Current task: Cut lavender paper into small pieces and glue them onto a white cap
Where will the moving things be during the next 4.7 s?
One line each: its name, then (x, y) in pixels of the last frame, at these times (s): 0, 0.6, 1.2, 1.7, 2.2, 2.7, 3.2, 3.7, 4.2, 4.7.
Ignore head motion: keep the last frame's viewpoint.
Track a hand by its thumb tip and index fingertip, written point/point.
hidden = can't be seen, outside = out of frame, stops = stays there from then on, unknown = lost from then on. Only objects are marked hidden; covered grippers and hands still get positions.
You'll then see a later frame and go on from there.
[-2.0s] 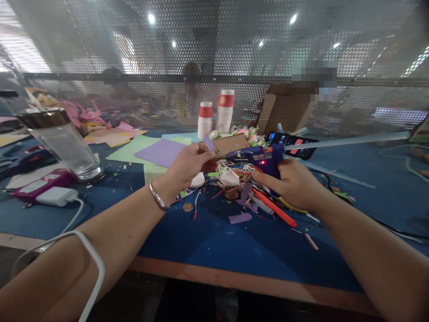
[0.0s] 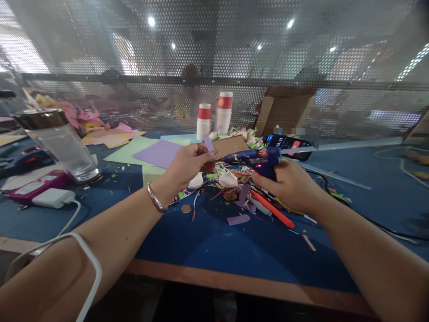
blue hot glue gun: (261, 161) (273, 153) (280, 161) (283, 170) (284, 175) hidden hidden hidden hidden hidden
lavender paper strip on a small brown disc: (208, 145) (209, 144) (212, 143) (214, 144) (216, 145) (217, 146) (217, 147) (220, 153) (222, 152) (235, 156)
small lavender paper strip: (244, 193) (244, 193) (244, 193) (244, 193) (244, 193) (244, 193) (243, 193) (240, 177) (239, 170) (234, 188)
left hand: (216, 156)/(212, 156) (215, 154)/(211, 155) (216, 154)/(216, 155) (218, 155)/(215, 157) (218, 156)/(217, 157) (220, 157)/(217, 158) (219, 159)/(216, 160) (226, 162)/(226, 161) (227, 160)/(226, 161) (236, 166)/(232, 167)
right hand: (251, 173)/(261, 184) (259, 167)/(271, 175) (268, 165)/(280, 175) (275, 170)/(288, 182) (280, 171)/(302, 182) (244, 191)/(246, 194) (246, 187)/(244, 187) (246, 172)/(244, 171) (239, 170)/(244, 169) (236, 189)/(238, 163)

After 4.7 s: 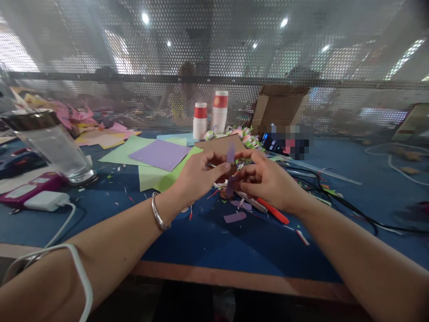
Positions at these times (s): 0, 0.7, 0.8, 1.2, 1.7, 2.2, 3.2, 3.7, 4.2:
lavender paper strip on a small brown disc: (231, 155) (237, 161) (238, 161) (241, 162) (237, 159) (234, 155) (226, 152) stops
small lavender paper strip: (231, 187) (232, 190) (233, 190) (234, 191) (235, 188) (240, 185) (240, 178) stops
left hand: (232, 165)/(228, 166) (235, 172)/(232, 172) (236, 172)/(232, 172) (240, 181)/(234, 171) (239, 179)/(229, 169) (237, 171)/(226, 167) (231, 166)/(224, 162) stops
right hand: (232, 188)/(233, 162) (233, 192)/(229, 167) (233, 192)/(227, 169) (232, 193)/(232, 179) (232, 186)/(238, 183) (234, 184)/(243, 185) (233, 183)/(240, 182) (233, 178)/(242, 183) (236, 170)/(243, 181)

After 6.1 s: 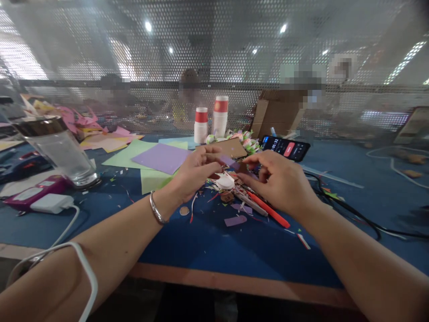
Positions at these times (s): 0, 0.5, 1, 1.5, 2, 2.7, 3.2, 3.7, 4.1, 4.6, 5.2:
lavender paper strip on a small brown disc: (227, 161) (231, 159) (229, 159) (227, 161) (222, 169) (216, 165) (218, 165) (222, 166) (222, 167) (194, 145) (186, 141)
small lavender paper strip: hidden hidden hidden hidden hidden (243, 171) (242, 174) (244, 181) (245, 183) (216, 151) (207, 145)
white round cap: (225, 181) (225, 176) (227, 175) (230, 173) (232, 171) (235, 167) (236, 167) (238, 170) (237, 172) (209, 148) (198, 143)
left hand: (223, 171)/(222, 156) (214, 178)/(220, 179) (229, 180)/(232, 178) (241, 179)/(219, 149) (239, 179)/(226, 156) (232, 169)/(219, 153) (235, 169)/(220, 152) (238, 175)/(226, 155) (236, 181)/(235, 173) (209, 152)/(205, 151) (202, 147)/(196, 149)
right hand: (240, 175)/(244, 166) (241, 173)/(244, 168) (241, 173)/(244, 166) (239, 176)/(241, 166) (240, 178)/(238, 168) (244, 168)/(245, 162) (242, 173)/(242, 165) (236, 173)/(236, 173) (236, 173)/(236, 172) (228, 183)/(227, 184) (198, 191)/(197, 190)

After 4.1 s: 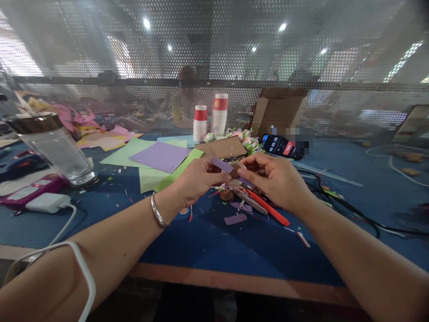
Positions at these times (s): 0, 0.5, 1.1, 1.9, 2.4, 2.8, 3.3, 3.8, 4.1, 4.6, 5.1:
lavender paper strip on a small brown disc: (222, 165) (193, 143) (185, 139) (187, 141) (188, 144) (204, 154) (209, 152) (210, 153) (213, 157) stops
small lavender paper strip: (245, 182) (216, 149) (206, 143) (209, 145) (209, 147) hidden hidden hidden hidden hidden hidden
white round cap: (237, 170) (209, 146) (198, 141) (201, 144) (201, 147) hidden hidden hidden hidden hidden hidden
white round cap: hidden (192, 183) (190, 181) (209, 174) (218, 162) (220, 157) (224, 157) (227, 157) stops
left hand: (236, 179)/(234, 172) (208, 150)/(204, 149) (202, 145)/(195, 147) (203, 146)/(198, 147) (204, 149)/(198, 147) (219, 164)/(216, 151) (221, 164)/(223, 153) (226, 162)/(228, 150) (229, 163)/(228, 148) (225, 162)/(224, 149) (230, 164)/(228, 147)
right hand: (236, 171)/(236, 170) (227, 181)/(226, 183) (198, 190)/(196, 189) (211, 169)/(215, 164) (213, 170)/(217, 155) (217, 167)/(220, 149) (219, 168)/(224, 149) (222, 165)/(228, 148) stops

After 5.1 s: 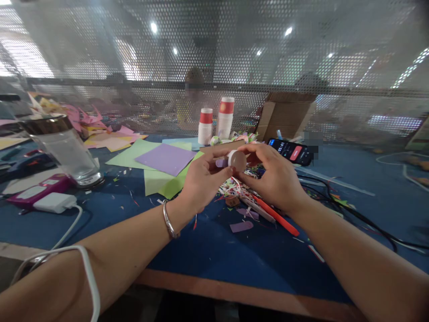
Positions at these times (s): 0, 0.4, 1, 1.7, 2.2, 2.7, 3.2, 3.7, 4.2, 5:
lavender paper strip on a small brown disc: (221, 163) (220, 164) (219, 165) hidden hidden hidden hidden hidden (225, 181) hidden
white round cap: (237, 161) (238, 162) (238, 164) (231, 171) (228, 164) (228, 166) (230, 167) (229, 168) (229, 166) (232, 173)
left hand: (239, 169)/(236, 151) (238, 170)/(235, 151) (238, 169)/(233, 154) (240, 172)/(230, 161) (241, 169)/(227, 157) (241, 173)/(229, 161) (243, 174)/(231, 163) (237, 167)/(225, 158) (235, 165)/(223, 152) (240, 174)/(234, 160)
right hand: (233, 171)/(237, 152) (235, 171)/(233, 153) (232, 172)/(234, 155) (228, 179)/(225, 158) (242, 165)/(237, 162) (241, 167)/(234, 164) (241, 166)/(238, 167) (247, 162)/(247, 164) (245, 165)/(239, 160) (244, 173)/(246, 174)

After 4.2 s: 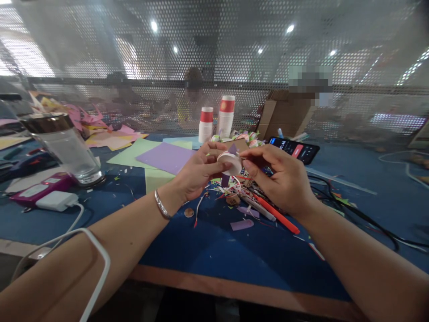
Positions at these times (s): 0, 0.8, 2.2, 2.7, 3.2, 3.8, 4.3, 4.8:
small lavender paper strip: (233, 150) hidden hidden (236, 163) (238, 163) hidden hidden hidden
white round cap: (229, 165) (232, 171) (225, 174) (226, 172) (228, 173) (230, 171) (229, 173) (230, 180)
left hand: (235, 164)/(224, 150) (240, 173)/(235, 158) (240, 186)/(233, 164) (243, 183)/(229, 155) (246, 188)/(232, 159) (237, 176)/(235, 163) (237, 174)/(234, 165) (237, 173)/(233, 171)
right hand: (246, 164)/(240, 159) (244, 172)/(246, 172) (241, 182)/(241, 178) (238, 176)/(243, 169) (235, 178)/(241, 173) (240, 168)/(243, 165) (246, 167)/(242, 164) (242, 175)/(232, 170)

